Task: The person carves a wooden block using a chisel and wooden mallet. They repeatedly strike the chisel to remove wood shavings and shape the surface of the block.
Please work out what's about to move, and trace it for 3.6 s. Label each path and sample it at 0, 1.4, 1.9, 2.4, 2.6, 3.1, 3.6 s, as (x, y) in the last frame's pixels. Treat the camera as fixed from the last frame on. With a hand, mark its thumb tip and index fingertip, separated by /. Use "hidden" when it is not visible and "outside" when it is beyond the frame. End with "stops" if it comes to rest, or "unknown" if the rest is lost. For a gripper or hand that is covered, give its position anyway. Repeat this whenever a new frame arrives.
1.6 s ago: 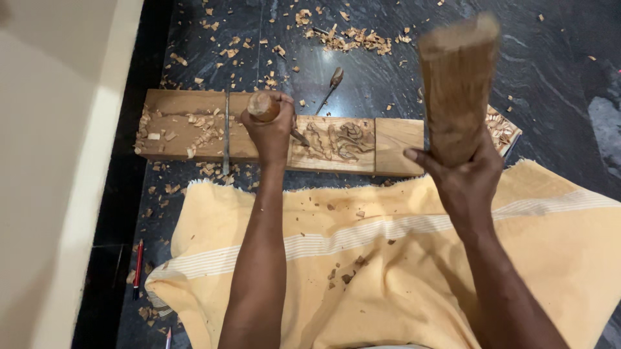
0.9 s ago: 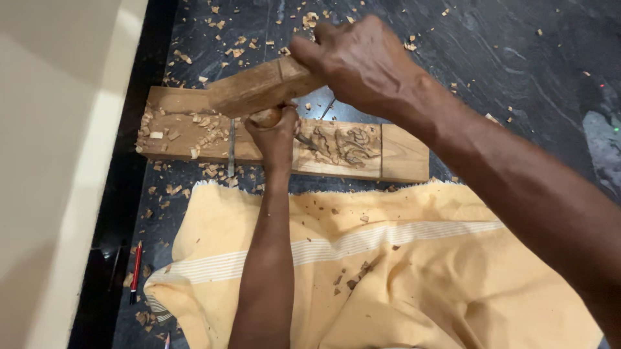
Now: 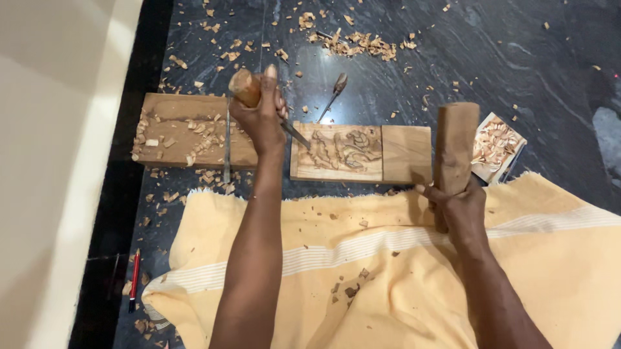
wooden-handled chisel: (269, 110) (267, 111) (265, 116) (285, 106) (301, 106) (251, 103) (237, 116)
wooden block mallet: (453, 160) (254, 29) (267, 54) (315, 34) (339, 25) (422, 124) (397, 131)
left hand: (270, 73)/(267, 78) (271, 86)/(267, 85) (271, 87)/(268, 88) (298, 88)/(289, 83) (316, 91)/(309, 83) (258, 69)/(254, 72) (238, 81)/(236, 86)
right hand: (421, 184)/(438, 176) (304, 32)/(286, 15) (307, 41)/(303, 28) unknown

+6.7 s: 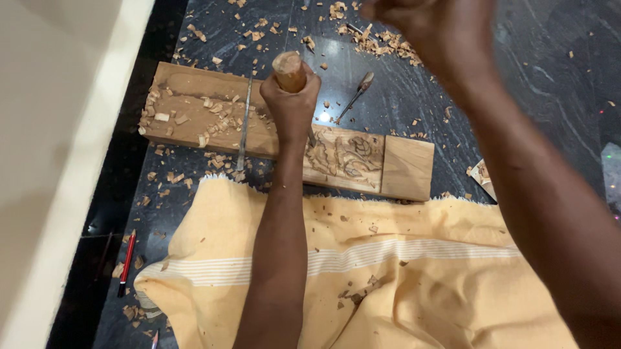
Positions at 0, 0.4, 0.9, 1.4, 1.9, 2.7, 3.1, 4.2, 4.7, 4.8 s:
wooden-handled chisel: (296, 96) (293, 92) (314, 93) (274, 106) (280, 110) (288, 101) (290, 106) (296, 91) (321, 89) (312, 95)
wooden block mallet: hidden hidden (351, 28) (428, 153) (424, 153) (421, 152) (443, 45) hidden (360, 34) (393, 39)
left hand: (312, 73)/(307, 70) (308, 69)/(305, 68) (332, 83)/(328, 70) (280, 71)/(275, 74) (287, 77)/(283, 80) (300, 76)/(299, 73) (302, 81)/(294, 77) (312, 73)/(303, 73) (334, 79)/(329, 74) (327, 75)/(323, 72)

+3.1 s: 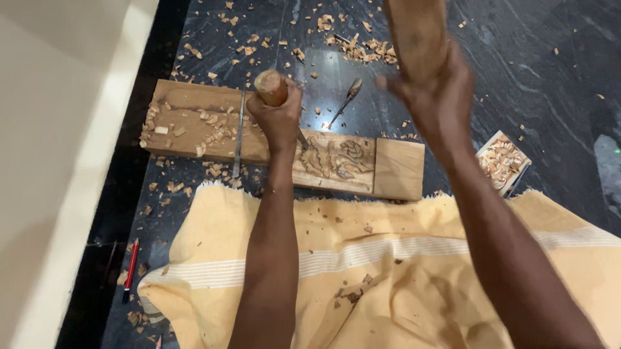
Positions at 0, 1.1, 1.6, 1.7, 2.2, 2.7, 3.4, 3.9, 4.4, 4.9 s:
wooden-handled chisel: (282, 109) (288, 95) (311, 91) (302, 97) (299, 102) (300, 103) (323, 88) (317, 85) (307, 96) (305, 94)
wooden block mallet: (421, 44) hidden (344, 38) (375, 41) (499, 121) (498, 112) (384, 27) (421, 27) (467, 28) (470, 33)
left hand: (293, 85)/(285, 82) (302, 77)/(293, 77) (323, 81)/(318, 77) (315, 78)/(311, 75) (310, 77)/(308, 73) (313, 80)/(311, 76) (343, 77)/(342, 70) (336, 71)/(333, 70) (323, 76)/(320, 76) (321, 75)/(315, 73)

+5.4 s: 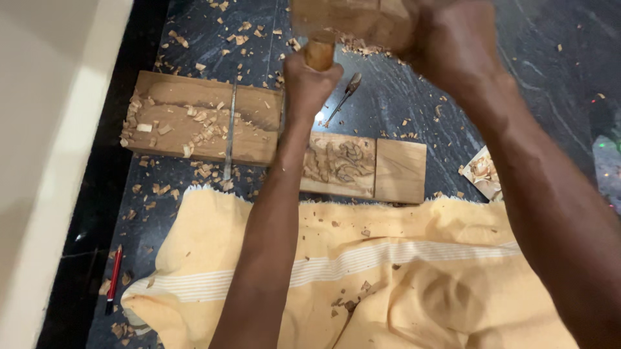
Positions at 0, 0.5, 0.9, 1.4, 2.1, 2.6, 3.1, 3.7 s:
wooden-handled chisel: (316, 76) (318, 79) (302, 96) (303, 96) (307, 88) (290, 83) (245, 82) (282, 89)
wooden block mallet: (364, 21) (449, 18) (485, 25) (490, 23) (357, 42) (429, 161) (421, 164) (420, 162)
left hand: (334, 68)/(331, 66) (338, 68)/(333, 67) (320, 73)/(316, 71) (320, 75)/(316, 71) (326, 77)/(321, 69) (324, 49)/(303, 44) (244, 37)/(244, 44) (305, 61)/(289, 50)
right hand: (399, 36)/outside (418, 50)/outside (438, 43)/outside (435, 39)/(480, 2) (390, 77)/(414, 36) (405, 192)/(418, 184) (404, 197)/(424, 181) (404, 196)/(423, 179)

